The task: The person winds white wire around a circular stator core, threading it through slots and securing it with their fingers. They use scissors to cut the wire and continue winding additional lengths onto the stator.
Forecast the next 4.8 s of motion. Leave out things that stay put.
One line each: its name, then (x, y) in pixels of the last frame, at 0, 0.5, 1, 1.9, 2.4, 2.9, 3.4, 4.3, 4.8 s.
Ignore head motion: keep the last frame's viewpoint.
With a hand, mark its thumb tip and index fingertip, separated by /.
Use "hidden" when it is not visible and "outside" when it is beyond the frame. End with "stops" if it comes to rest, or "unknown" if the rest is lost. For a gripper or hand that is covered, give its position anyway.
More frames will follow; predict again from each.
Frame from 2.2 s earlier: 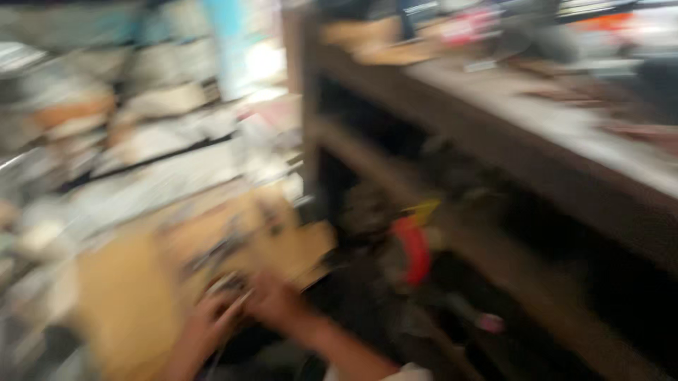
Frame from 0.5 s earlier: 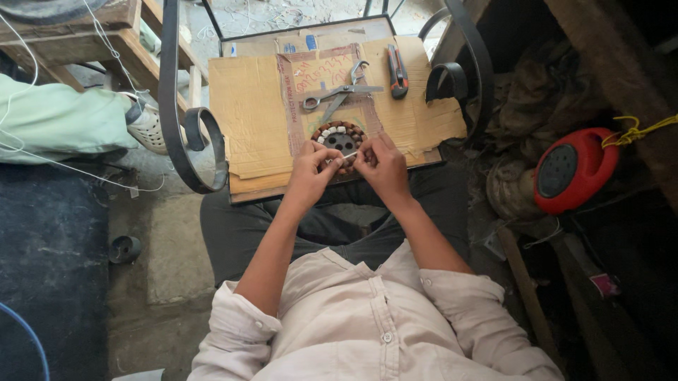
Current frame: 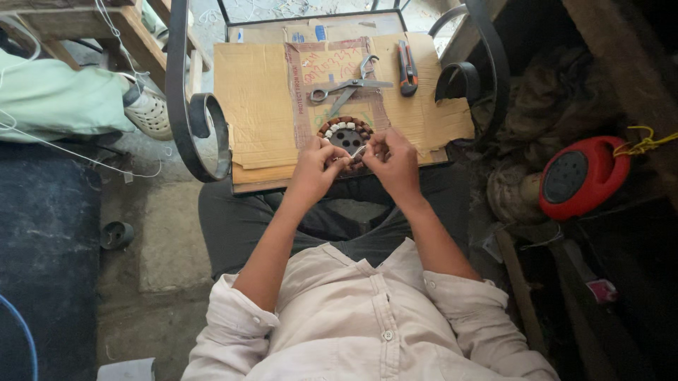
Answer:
white wire: (355, 155) (331, 163) (352, 159) (360, 152) (361, 150) (346, 163) (350, 158) stops
left hand: (348, 160)/(345, 156) (327, 155)/(327, 149) (352, 152)/(350, 147) (363, 154)/(359, 148) (355, 156)/(349, 150) (351, 155)/(349, 152) stops
right hand: (367, 147)/(372, 143) (361, 157)/(366, 155) (368, 145)/(373, 142) (370, 149)/(370, 147) (375, 144)/(374, 146) (359, 160)/(366, 156) (356, 161)/(361, 159) (362, 153)/(361, 141) (357, 156)/(359, 152)

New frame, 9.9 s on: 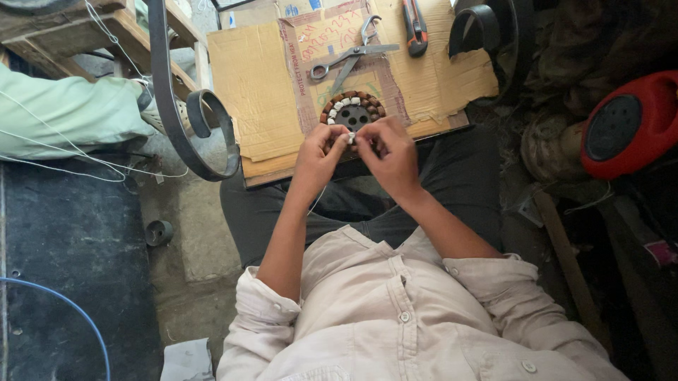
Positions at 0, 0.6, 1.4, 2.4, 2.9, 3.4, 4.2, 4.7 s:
white wire: (351, 139) (349, 139) (351, 137) (352, 145) (350, 148) (352, 151) (351, 158) (354, 157)
left hand: (345, 137)/(345, 136) (344, 139)/(346, 137) (349, 142)/(348, 139) (350, 145)/(346, 141) (348, 146)/(346, 140) (348, 144)/(346, 141) (347, 159)/(353, 149) (348, 165)/(356, 154)
right hand: (360, 139)/(362, 136) (354, 143)/(358, 135) (358, 141)/(360, 136) (363, 142)/(366, 140) (364, 149)/(367, 146) (360, 163)/(363, 158) (354, 169)/(359, 165) (352, 163)/(361, 161)

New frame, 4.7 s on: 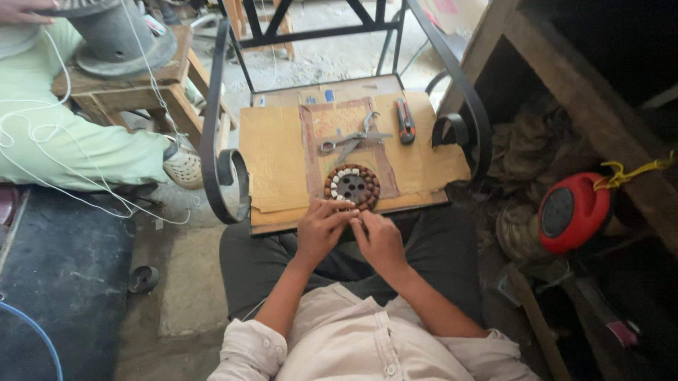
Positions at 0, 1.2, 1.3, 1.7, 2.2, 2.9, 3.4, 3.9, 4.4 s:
white wire: (354, 215) (351, 218) (352, 219) (350, 222) (344, 216) (346, 206) (345, 211) (337, 230) (343, 232)
left hand: (349, 220)/(356, 212) (347, 214)/(349, 211) (347, 214)/(349, 211) (346, 219)/(347, 215) (344, 222)/(347, 218) (344, 207)/(343, 203) (338, 213)/(343, 211) (343, 216)/(342, 212) (347, 222)/(337, 222)
right hand: (352, 219)/(359, 219) (351, 223)/(360, 228) (351, 223)/(360, 228) (353, 227)/(358, 235) (357, 252)/(365, 254) (355, 278)/(358, 275) stops

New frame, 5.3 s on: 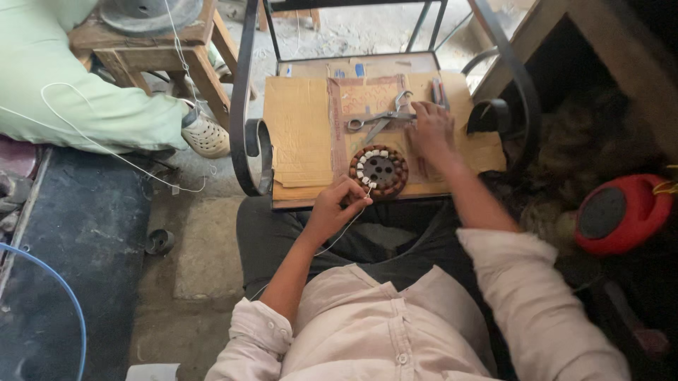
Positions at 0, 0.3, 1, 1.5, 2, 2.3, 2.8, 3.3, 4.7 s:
metal scissors: (387, 116) (386, 117) (371, 114) (378, 116) (379, 118) (382, 121) (389, 134) (410, 171) (403, 218)
white wire: (367, 201) (368, 199) (368, 197) (366, 200) (364, 201) (365, 201) (364, 202) (362, 202) (356, 190)
left hand: (370, 202)/(359, 199) (371, 203)/(362, 198) (371, 203)/(361, 198) (370, 203)/(360, 198) (368, 203)/(359, 199) (368, 205)/(359, 201) (368, 206)/(359, 202) (365, 199)/(355, 198) (351, 187)/(353, 182)
right hand: (405, 124)/(410, 103) (408, 127)/(413, 120) (394, 114)/(386, 91) (409, 114)/(396, 99) (387, 141)/(396, 106) (400, 135)/(402, 123) (396, 146)/(407, 139) (397, 190)/(389, 176) (389, 252)/(381, 223)

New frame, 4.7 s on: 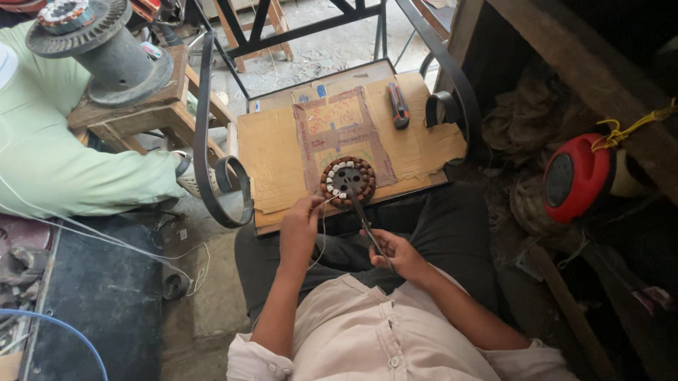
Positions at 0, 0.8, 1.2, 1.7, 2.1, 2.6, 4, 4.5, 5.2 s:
metal scissors: (367, 225) (376, 242) (352, 244) (333, 228) (333, 228) (334, 227) (328, 219) stops
right hand: (371, 260)/(361, 232) (425, 245)/(369, 261) (395, 242)/(348, 265) (348, 242)/(327, 245) (329, 254)/(329, 235) (334, 247)/(327, 236) (326, 246)/(326, 235) stops

